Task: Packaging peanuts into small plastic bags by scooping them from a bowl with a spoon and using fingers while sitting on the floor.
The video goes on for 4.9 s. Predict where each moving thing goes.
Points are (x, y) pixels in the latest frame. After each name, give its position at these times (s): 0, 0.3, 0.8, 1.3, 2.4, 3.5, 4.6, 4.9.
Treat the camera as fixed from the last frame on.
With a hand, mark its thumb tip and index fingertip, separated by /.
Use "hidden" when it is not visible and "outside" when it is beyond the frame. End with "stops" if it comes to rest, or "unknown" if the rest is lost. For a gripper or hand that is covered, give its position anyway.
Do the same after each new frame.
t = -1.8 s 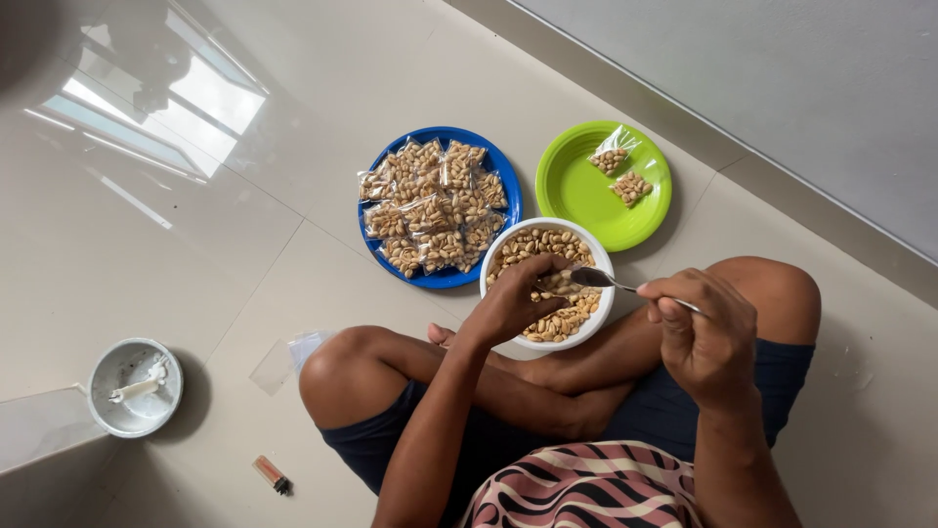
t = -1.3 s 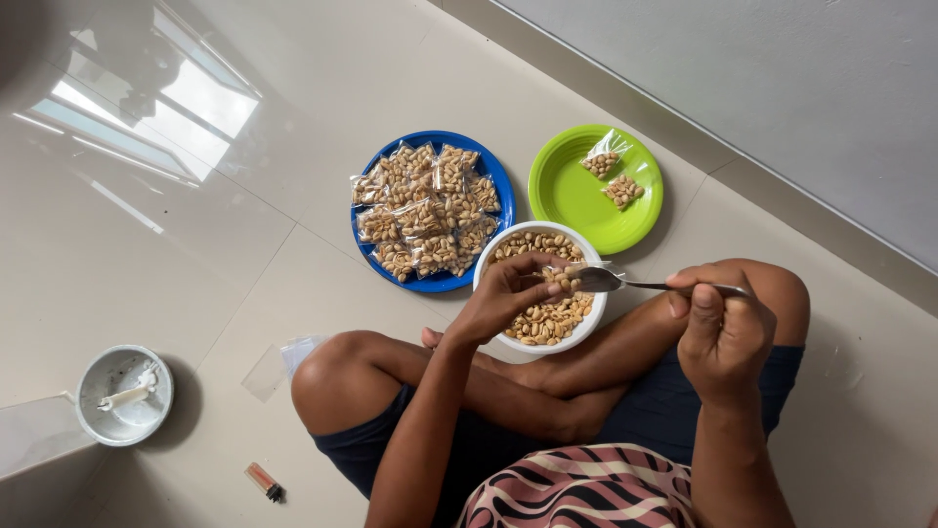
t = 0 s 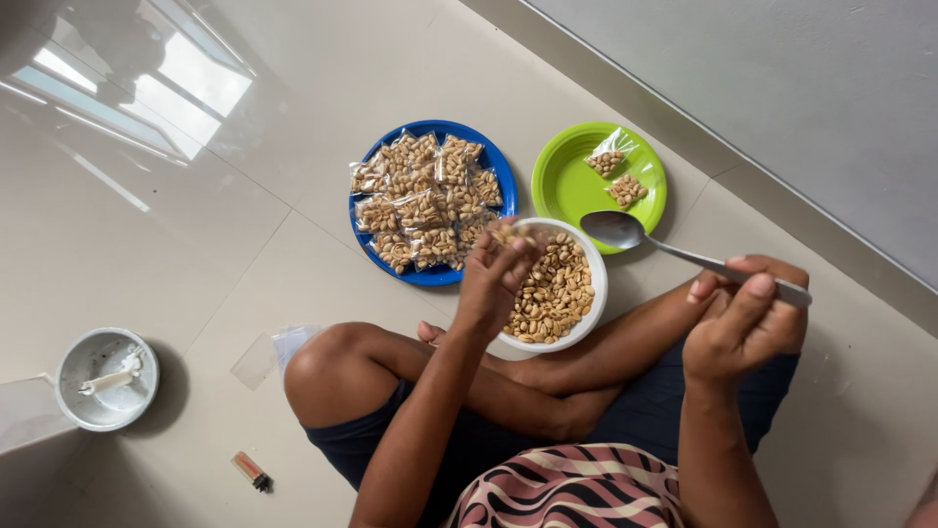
metal spoon: (686, 257) (600, 263) (615, 262) (639, 260) (691, 268) (629, 248) stops
small clear bag of peanuts: (513, 236) (491, 231) (498, 246) (542, 256) (538, 253) (567, 266) (565, 288) (548, 284)
left hand: (517, 245)/(512, 218) (490, 233)/(487, 218) (469, 229)/(489, 224) (504, 244)/(525, 243) (507, 246)/(527, 242) (570, 275)/(558, 256) (569, 283)/(562, 267) (550, 266)/(545, 262)
right hand: (769, 279)/(738, 265) (638, 253)/(620, 258) (665, 245)/(641, 249) (685, 257)/(654, 257) (768, 287)/(744, 286) (580, 267)/(573, 264) (570, 272)/(568, 272) (562, 282)/(552, 263)

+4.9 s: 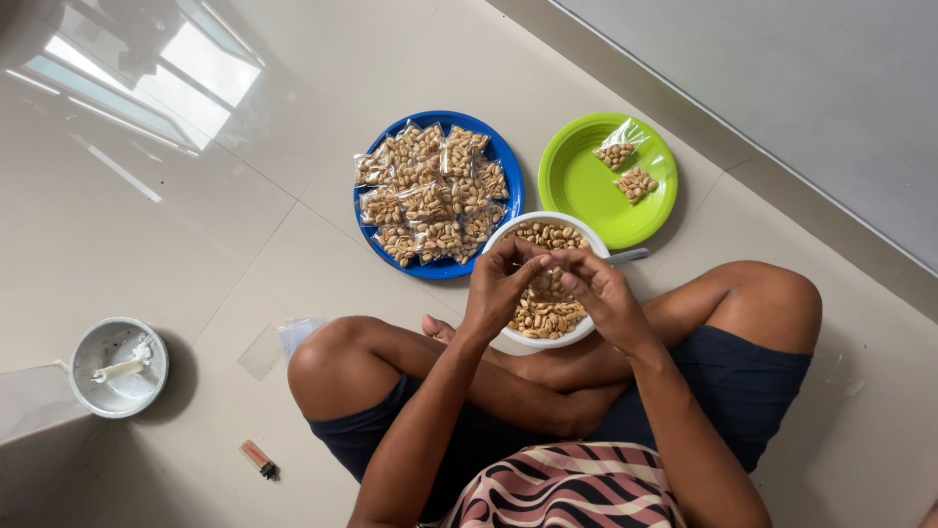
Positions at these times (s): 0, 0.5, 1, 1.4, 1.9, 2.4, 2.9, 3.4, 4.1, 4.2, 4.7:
left hand: (550, 261)/(545, 257) (557, 262)/(549, 255) (557, 258)/(550, 250) (558, 263)/(549, 254) (562, 269)/(554, 264) (562, 261)/(550, 258) (566, 262)/(557, 258) (539, 241)/(532, 241) (557, 268)/(548, 261) (569, 273)/(556, 267) (556, 267)/(549, 257)
right hand: (562, 277)/(553, 257) (539, 299)/(528, 297) (541, 306)/(531, 287) (541, 312)/(536, 277) (565, 272)/(570, 273) (572, 261)/(561, 248) (548, 290)/(540, 279) (540, 287)/(545, 240) (546, 279)/(536, 259) (543, 285)/(536, 273) (541, 306)/(541, 286)

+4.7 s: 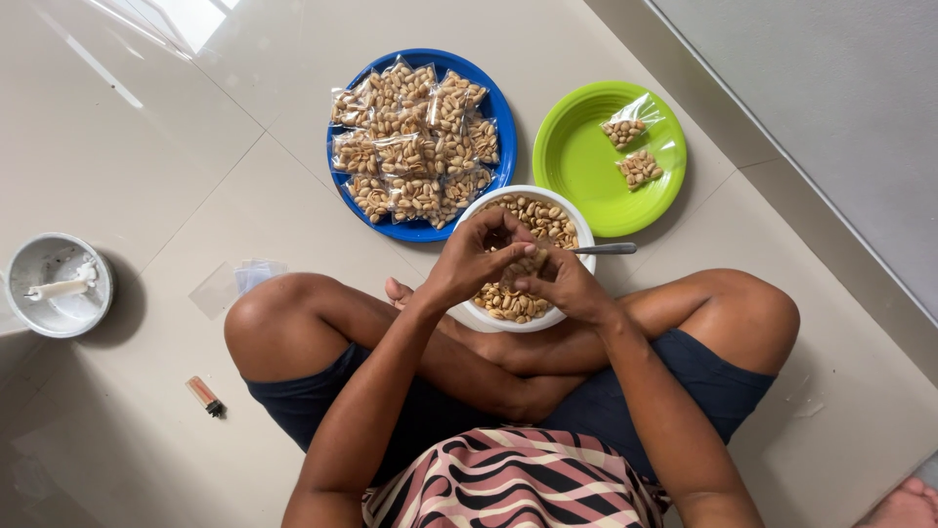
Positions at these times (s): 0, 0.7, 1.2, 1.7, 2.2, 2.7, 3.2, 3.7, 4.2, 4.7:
right hand: (513, 289)/(516, 268) (535, 251)/(534, 250) (541, 241)/(549, 227) (544, 245)/(549, 242) (546, 240)/(546, 221) (517, 277)/(512, 276) (524, 287)/(528, 250) (554, 245)/(555, 252) (550, 244)/(560, 231) (539, 248)/(542, 236)

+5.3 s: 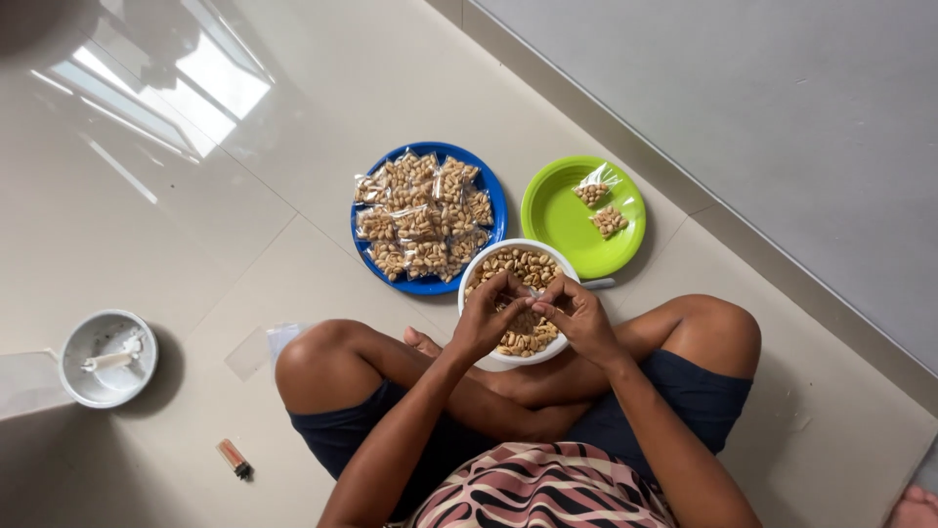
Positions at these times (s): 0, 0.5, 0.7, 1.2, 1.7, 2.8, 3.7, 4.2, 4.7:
small clear bag of peanuts: (528, 309) (561, 241) (572, 234) (561, 251) (557, 244) stops
small clear bag of peanuts: (592, 191) (592, 191) (592, 191) (592, 191) (592, 191) (590, 241) (604, 244) stops
small clear bag of peanuts: (608, 221) (608, 221) (608, 221) (608, 221) (588, 233) (585, 258) stops
left hand: (536, 303)/(529, 298) (349, 281)/(347, 255) (246, 356)/(233, 343) (263, 406)/(253, 396) (267, 368)/(253, 359) (271, 373)/(255, 360) (300, 388)/(294, 380) (324, 409)/(319, 401) (303, 396)/(298, 392)
right hand: (535, 306)/(542, 305) (576, 240)/(580, 237) (584, 239)/(588, 238) (565, 275)/(569, 264) (600, 244)/(591, 221) (592, 236)/(604, 227) (631, 250)/(626, 229) (637, 249)/(634, 232) (639, 253)/(637, 234)

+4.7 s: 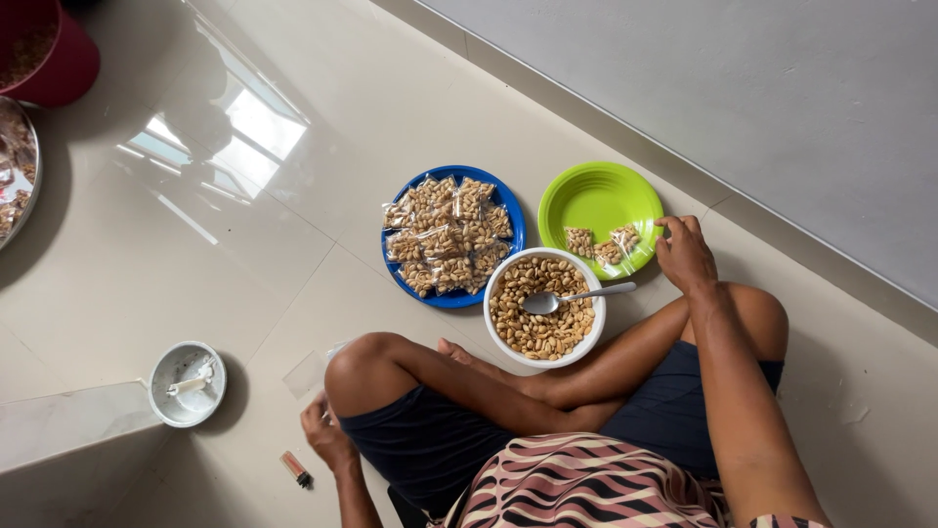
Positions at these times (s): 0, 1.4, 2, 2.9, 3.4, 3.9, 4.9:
small clear plastic bag: hidden (296, 370) (386, 337) (528, 283) (529, 285) (527, 298) (536, 285)
left hand: (334, 399)/(330, 394) (284, 372)/(261, 355) (376, 282)/(352, 252) (541, 293)/(524, 291) (539, 298)/(526, 287) (535, 305)/(545, 278) (531, 304)/(537, 266)
right hand: (662, 242)/(659, 223) (544, 290)/(539, 278) (554, 287)/(556, 255) (545, 286)/(542, 268) (540, 293)/(538, 289) (534, 303)/(534, 294) (535, 296)/(533, 286)

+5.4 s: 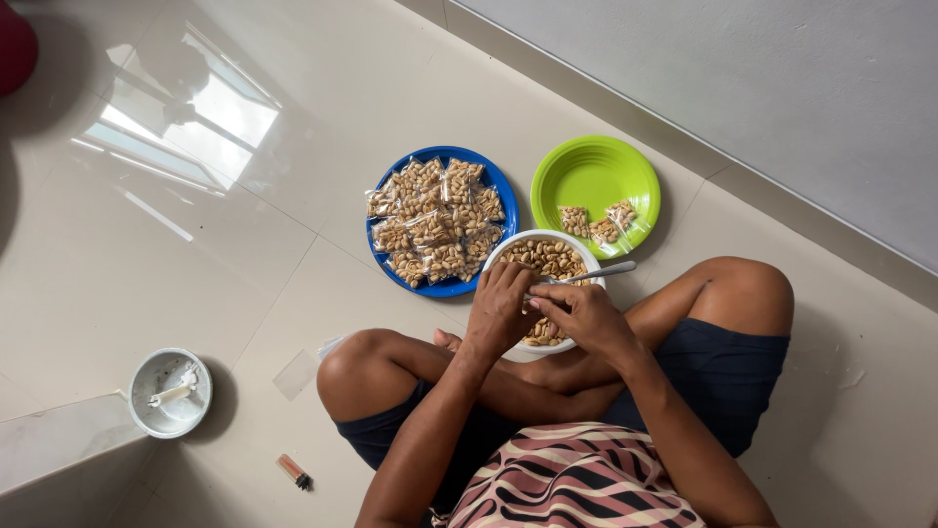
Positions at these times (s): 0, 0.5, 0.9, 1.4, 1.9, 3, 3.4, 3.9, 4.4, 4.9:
metal spoon: (583, 276) (583, 276) (583, 276) (583, 276) (583, 276) (565, 255) (584, 269) (605, 263) (559, 276) (505, 292)
small clear plastic bag: (529, 298) (533, 307) (531, 310) (529, 309) (534, 296) (503, 282) (501, 282) (512, 284) (525, 291) (529, 293)
left hand: (537, 313)/(535, 283) (541, 321)/(547, 284) (541, 322)/(548, 285) (541, 319)/(544, 284) (546, 309)/(541, 292) (534, 284)/(523, 273) (532, 284)/(522, 274) (520, 288)/(513, 275) (535, 308)/(528, 275) (549, 316)/(548, 273)
right hand: (536, 306)/(526, 290) (542, 315)/(533, 305) (542, 315)/(529, 296) (541, 322)/(527, 309) (563, 308)/(541, 292) (603, 254)/(591, 250) (629, 259)/(616, 259) (664, 249)/(654, 244) (616, 263)/(604, 259) (568, 291)/(557, 285)

